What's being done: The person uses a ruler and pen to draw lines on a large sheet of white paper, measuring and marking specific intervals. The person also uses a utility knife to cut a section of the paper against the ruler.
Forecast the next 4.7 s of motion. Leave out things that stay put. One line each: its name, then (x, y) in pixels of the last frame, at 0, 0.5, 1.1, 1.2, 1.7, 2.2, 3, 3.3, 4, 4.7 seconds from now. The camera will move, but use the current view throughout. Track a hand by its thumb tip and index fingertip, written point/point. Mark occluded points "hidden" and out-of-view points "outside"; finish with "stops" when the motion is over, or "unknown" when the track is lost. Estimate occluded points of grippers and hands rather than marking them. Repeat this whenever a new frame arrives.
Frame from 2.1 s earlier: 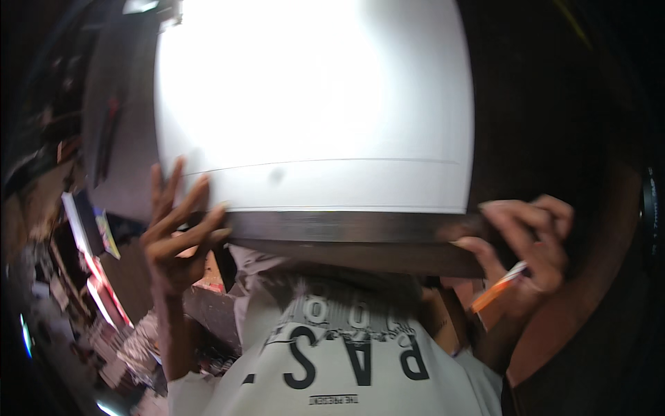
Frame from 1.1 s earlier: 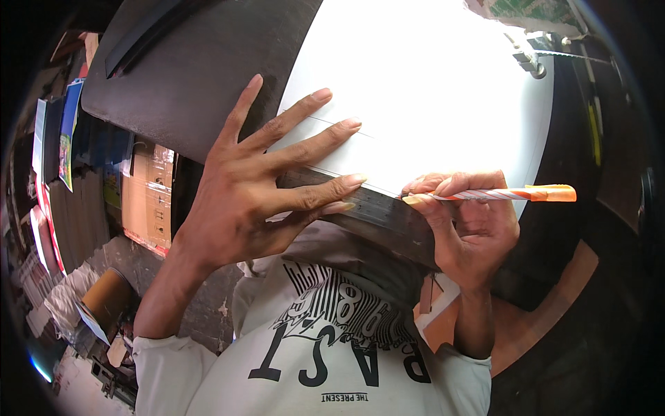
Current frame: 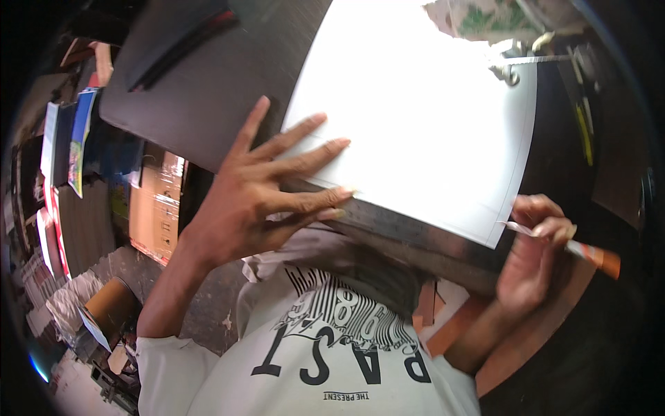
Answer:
large white paper sheet: (414, 104) (414, 104) (412, 107) (402, 96) (371, 98) (374, 93) (369, 96) stops
dark metal ruler: (400, 227) (411, 236) (450, 238) (457, 238) (486, 239) (420, 242) (412, 223) (398, 223) (411, 225) (427, 225)
orange and white pen: (563, 245) (515, 299) (524, 324) (525, 329) (531, 350) (454, 345) (451, 347) (451, 347) (453, 345) (533, 286)
left hand: (323, 214)/(346, 196) (181, 43)/(176, 16) (348, 181)/(347, 61) (361, 186)/(334, 64) (366, 208)/(301, 107) (411, 230)/(378, 145) (411, 233)/(379, 144) unknown
right hand: (544, 235)/(529, 218) (505, 288)/(520, 289) (562, 212)/(568, 213) (564, 207)/(568, 211) (519, 323)/(524, 318) (439, 304)/(461, 287) (435, 310)/(456, 290) (434, 311)/(454, 292) (433, 312)/(456, 291) (547, 294)/(518, 268)

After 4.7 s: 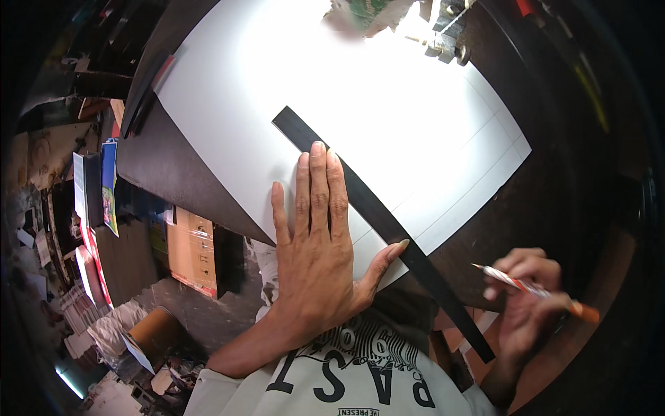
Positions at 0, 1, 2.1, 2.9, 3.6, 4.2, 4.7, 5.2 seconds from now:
dark metal ruler: (395, 235) (394, 231) (395, 235) (392, 233) (395, 233) (398, 231) (376, 256) (383, 237)
orange and white pen: (535, 290) (462, 191) (514, 245) (491, 257) (468, 208) (503, 253) (573, 165) (573, 165)
yellow utility knife: (592, 99) (592, 99) (592, 99) (592, 99) (592, 99) (592, 99) (592, 99) (589, 148)
left hand: (391, 246)/(327, 162) (394, 253)/(332, 164) (389, 244)/(330, 159) (389, 245)/(331, 160) (394, 249)/(334, 163) (395, 240)/(335, 156) (356, 242)/(294, 170) (371, 239)/(300, 162)
right hand: (553, 299)/(515, 269) (403, 201)/(413, 188) (453, 238)/(475, 227) (434, 251)/(455, 245) (408, 205)/(415, 195) (445, 248)/(453, 239) (570, 134)/(576, 123) (573, 112)/(575, 94)

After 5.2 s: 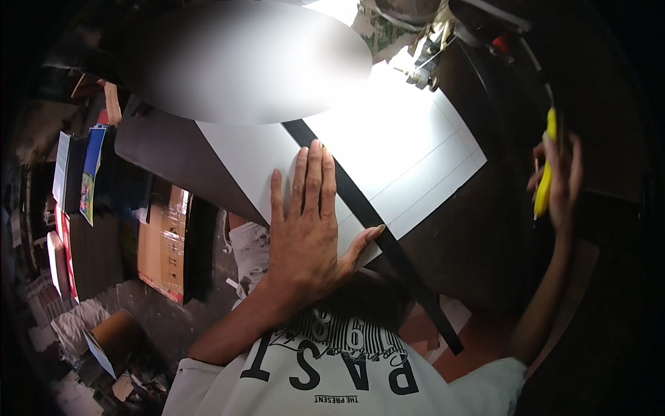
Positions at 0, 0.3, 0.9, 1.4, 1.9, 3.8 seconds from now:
large white paper sheet: (338, 120) (338, 120) (338, 120) (338, 120) (338, 120) (297, 142)
yellow utility knife: (547, 166) (422, 236) (403, 239) (397, 232) (416, 251) (507, 315)
right hand: (535, 138)/(540, 125) (418, 252)/(426, 229) (406, 264)/(412, 232) (403, 262)/(417, 246) (416, 279)/(431, 263) (478, 321)/(509, 313)

